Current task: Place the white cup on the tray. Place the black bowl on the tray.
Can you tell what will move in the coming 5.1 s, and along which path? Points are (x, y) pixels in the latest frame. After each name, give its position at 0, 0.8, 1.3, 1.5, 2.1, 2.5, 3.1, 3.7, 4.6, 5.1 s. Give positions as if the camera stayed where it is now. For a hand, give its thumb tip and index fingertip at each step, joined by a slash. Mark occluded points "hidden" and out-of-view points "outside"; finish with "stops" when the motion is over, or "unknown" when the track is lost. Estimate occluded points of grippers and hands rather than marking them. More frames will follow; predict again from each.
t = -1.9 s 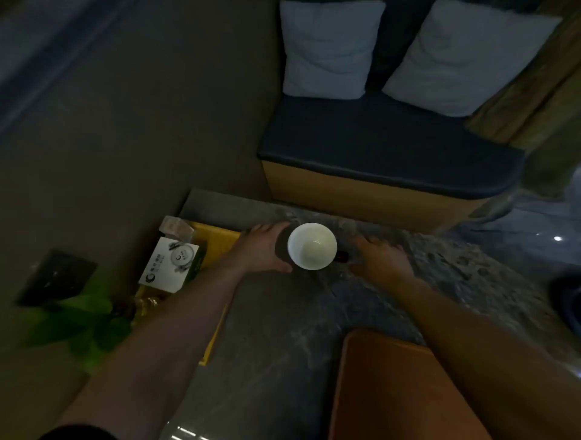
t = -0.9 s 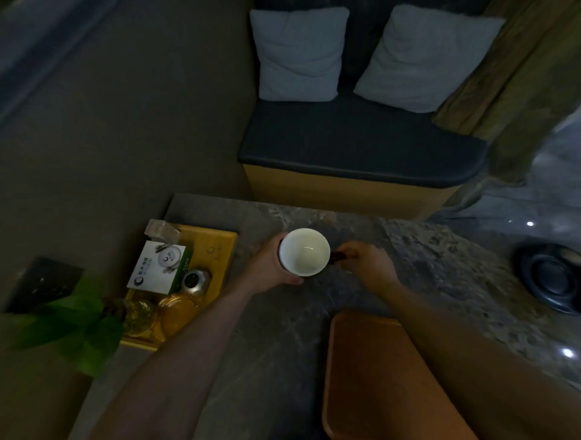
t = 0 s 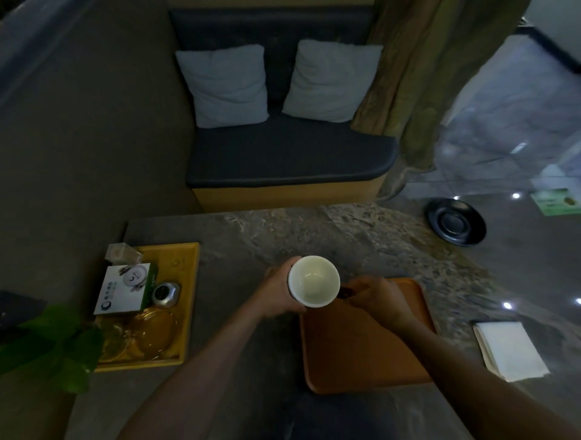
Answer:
white cup with dark handle: (314, 282) (317, 304) (320, 302) (319, 301) stops
left hand: (310, 310)/(306, 258) (311, 319)/(314, 273) (301, 309)/(322, 271) (301, 306)/(311, 269) (304, 346)/(301, 325) (360, 369)/(353, 346) (438, 348)/(431, 324) (431, 293)/(418, 275) (426, 246)/(409, 222) (447, 246)/(421, 205)
right hand: (349, 302)/(342, 295) (331, 340)/(337, 334) (323, 340)/(328, 331) (322, 339)/(326, 328) (347, 348)/(345, 337) (440, 365)/(436, 359) (555, 366)/(542, 348) (534, 317)/(528, 310) (481, 246)/(484, 215) (473, 249)/(479, 207)

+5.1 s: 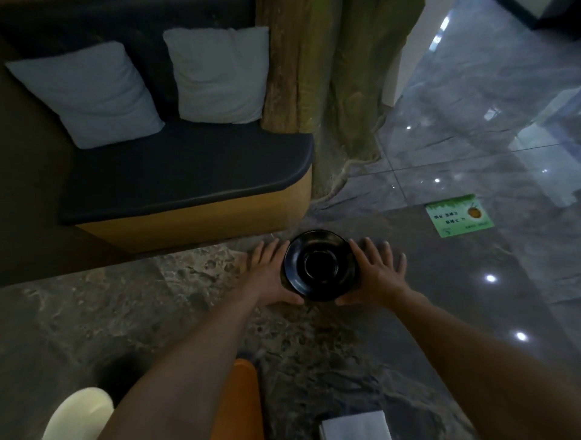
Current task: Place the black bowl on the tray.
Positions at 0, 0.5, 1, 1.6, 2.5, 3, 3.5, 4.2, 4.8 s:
shallow black bowl: (320, 265) (321, 267) (318, 306) (287, 381) outside outside (208, 436) (210, 430) (213, 430)
left hand: (304, 301)/(285, 240) (308, 305)/(286, 243) (308, 350)/(277, 278) outside/(235, 347) outside/(175, 425) outside/(163, 409) outside/(166, 400) outside/(164, 408) outside
right hand: (336, 302)/(352, 238) (336, 306)/(350, 242) (339, 349)/(347, 274) (316, 436)/(320, 325) outside/(260, 387) outside/(249, 392) outside/(254, 382) outside/(265, 390) outside

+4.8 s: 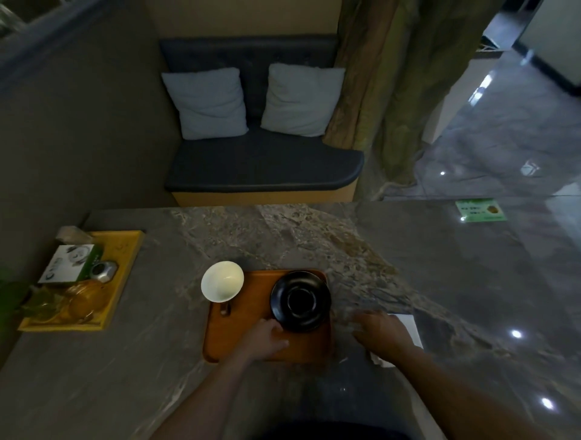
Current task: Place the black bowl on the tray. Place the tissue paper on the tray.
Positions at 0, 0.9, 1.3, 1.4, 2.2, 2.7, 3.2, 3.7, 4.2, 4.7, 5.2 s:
folded white tissue paper: (403, 336) (403, 336) (403, 336) (397, 339) (407, 349) (410, 343) (389, 348) (325, 352) (264, 342) (237, 351) (231, 344)
left hand: (288, 342)/(282, 328) (355, 337)/(350, 322) (374, 336)/(364, 311) (375, 334)/(365, 308) (384, 337)/(384, 326) (381, 338)/(375, 326) (361, 338)/(352, 326) (299, 341)/(291, 329) (241, 332)/(237, 322) (217, 347)/(213, 329) (212, 337)/(211, 323)
right hand: (355, 327)/(351, 319) (428, 341)/(421, 321) (417, 341)/(405, 308) (416, 342)/(402, 306) (420, 343)/(421, 331) (425, 339)/(429, 325) (402, 334)/(406, 314) (342, 338)/(345, 317) (284, 330)/(288, 309) (255, 345)/(262, 325) (247, 345)/(254, 323)

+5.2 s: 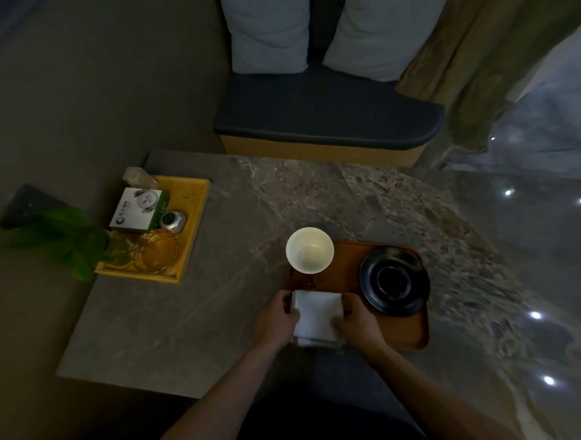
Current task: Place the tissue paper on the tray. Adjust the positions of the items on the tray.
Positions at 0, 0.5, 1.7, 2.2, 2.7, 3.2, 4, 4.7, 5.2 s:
folded white tissue paper: (318, 318) (317, 305) stops
left hand: (297, 308)/(292, 291) (302, 308)/(297, 280) (301, 328)/(301, 289) (278, 285)/(280, 261) (295, 268)/(308, 222) (309, 278)/(300, 230) (293, 270)/(314, 225) (305, 285)/(297, 232) (309, 282)/(309, 233)
right hand: (335, 321)/(340, 297) (327, 316)/(342, 281) (323, 328)/(323, 287) (321, 294)/(330, 259) (313, 277)/(328, 234) (325, 274)/(322, 227) (328, 276)/(331, 266) (336, 262)/(337, 256) (349, 259)/(342, 251)

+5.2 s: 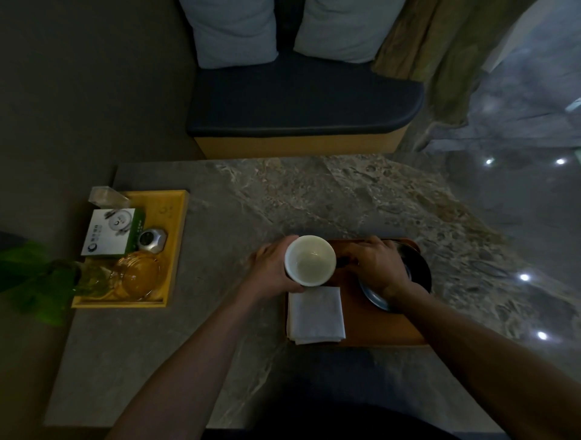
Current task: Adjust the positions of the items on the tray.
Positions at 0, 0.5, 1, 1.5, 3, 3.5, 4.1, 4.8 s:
shallow black bowl: (410, 270) (410, 270) (410, 270) (410, 270) (410, 270) (410, 270) (405, 276) (401, 288)
left hand: (306, 290)/(299, 237) (312, 286)/(303, 234) (312, 286)/(302, 235) (311, 287)/(302, 234) (382, 319)/(371, 301) (395, 322)/(363, 265) (393, 310)/(364, 261) (388, 322)/(359, 271)
right hand: (345, 260)/(337, 252) (349, 257)/(340, 246) (350, 256)/(340, 246) (348, 259)/(338, 246) (432, 299)/(426, 275) (427, 313)/(430, 249) (413, 307)/(426, 253) (410, 323)/(428, 267)

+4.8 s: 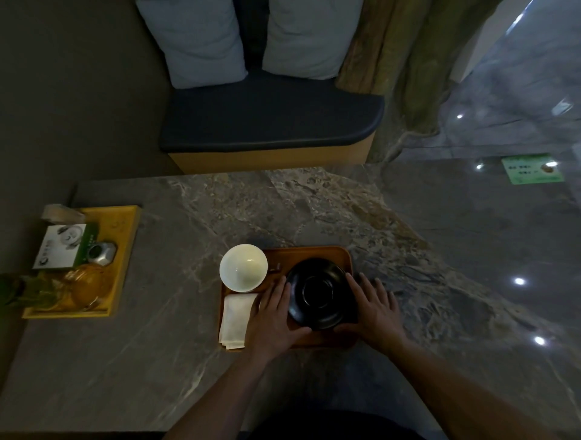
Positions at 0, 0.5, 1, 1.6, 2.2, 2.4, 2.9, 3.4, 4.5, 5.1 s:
left hand: (311, 326)/(288, 278) (306, 322)/(287, 280) (302, 326)/(284, 283) (301, 328)/(283, 283) (295, 326)/(284, 279) (295, 325)/(285, 278) (295, 325)/(285, 279) (292, 326)/(284, 281) (214, 392)/(219, 357) (214, 350)/(222, 307)
right hand: (332, 326)/(351, 273) (335, 324)/(345, 279) (332, 329)/(344, 283) (330, 328)/(337, 276) (325, 328)/(337, 279) (325, 328)/(338, 279) (326, 327)/(336, 279) (327, 325)/(334, 286) (307, 365)/(301, 344) (265, 351)/(262, 310)

